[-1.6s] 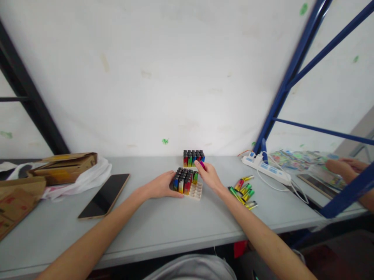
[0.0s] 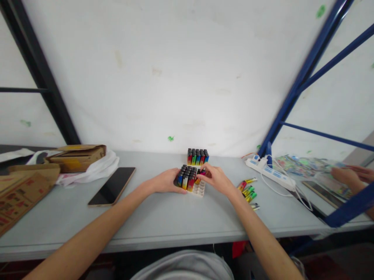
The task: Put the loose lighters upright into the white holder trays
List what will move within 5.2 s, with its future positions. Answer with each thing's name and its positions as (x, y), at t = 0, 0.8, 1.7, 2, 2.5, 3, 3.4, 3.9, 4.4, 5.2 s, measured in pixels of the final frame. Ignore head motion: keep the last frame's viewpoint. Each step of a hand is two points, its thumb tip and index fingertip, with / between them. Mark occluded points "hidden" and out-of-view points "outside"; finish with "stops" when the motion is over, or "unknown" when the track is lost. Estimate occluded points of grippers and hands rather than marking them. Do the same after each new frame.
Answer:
silver and gold lighter: (251, 181) hidden (228, 172) (225, 172) (223, 162) (212, 159) (209, 165) (208, 166) (202, 177) (198, 179)
right hand: (197, 177)/(199, 173) (232, 173)/(231, 170) (214, 186)/(209, 177) (224, 163)/(224, 163) (220, 163)/(220, 162) (208, 155)/(212, 165) (205, 163)/(210, 173) (203, 165)/(206, 172) (198, 173)/(199, 174) (215, 172)/(214, 172)

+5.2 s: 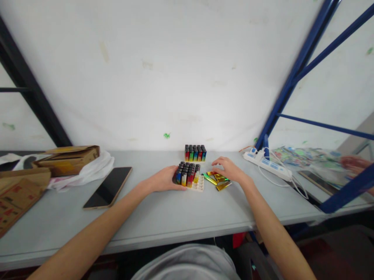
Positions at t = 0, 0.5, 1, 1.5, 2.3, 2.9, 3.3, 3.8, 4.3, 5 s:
red and gold lighter: hidden (216, 161) (211, 164) (211, 165) (204, 171) (197, 177) stops
green and gold lighter: (210, 179) (210, 179) (210, 179) (210, 179) (210, 179) (210, 179) (210, 179) (210, 179) (210, 179) (212, 160)
right hand: (213, 168)/(212, 167) (213, 160)/(213, 160) (210, 155)/(208, 162) (204, 163)/(209, 171) unknown

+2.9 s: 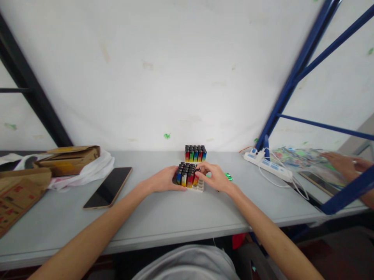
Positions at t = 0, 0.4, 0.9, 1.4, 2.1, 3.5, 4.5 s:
green and gold lighter: (210, 179) (210, 179) (210, 179) (210, 179) (212, 160) (205, 177) (193, 182)
right hand: (197, 174)/(196, 171) (197, 175)/(196, 172) (197, 176)/(196, 172) (210, 172)/(210, 171) (207, 160)/(207, 162) (200, 171)/(200, 172) (216, 159)/(215, 160)

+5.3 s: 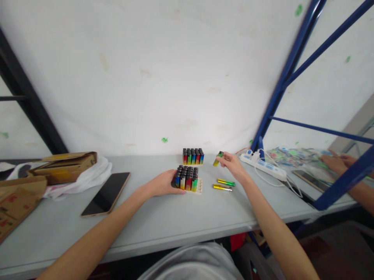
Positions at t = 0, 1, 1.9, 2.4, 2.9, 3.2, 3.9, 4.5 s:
green and gold lighter: (218, 159) (208, 165) (202, 171) (199, 176) stops
silver and gold lighter: (222, 188) (222, 188) (222, 188) (222, 188) (222, 188) (224, 182) (217, 157) (209, 160)
green and gold lighter: (226, 183) (226, 183) (226, 183) (226, 183) (226, 183) (231, 182) (225, 191) (225, 191)
right hand: (217, 158)/(219, 161) (201, 162)/(205, 170) (198, 165)/(202, 172) (196, 176)/(202, 180) (221, 183)/(219, 177) (224, 186)/(224, 184) (215, 151)/(214, 156) (203, 157)/(208, 168)

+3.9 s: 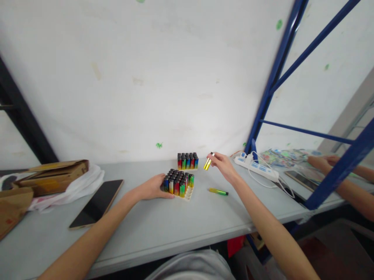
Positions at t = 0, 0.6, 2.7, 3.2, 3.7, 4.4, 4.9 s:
silver and gold lighter: (209, 162) (202, 165) (191, 182) stops
green and gold lighter: (218, 191) (218, 191) (218, 191) (220, 196) (212, 165) (200, 170) (201, 170)
right hand: (208, 155)/(207, 160) (197, 162)/(202, 172) (193, 179)/(192, 172) (224, 199)/(224, 196) (214, 159)/(213, 163) (199, 163)/(202, 173) (201, 162)/(203, 173)

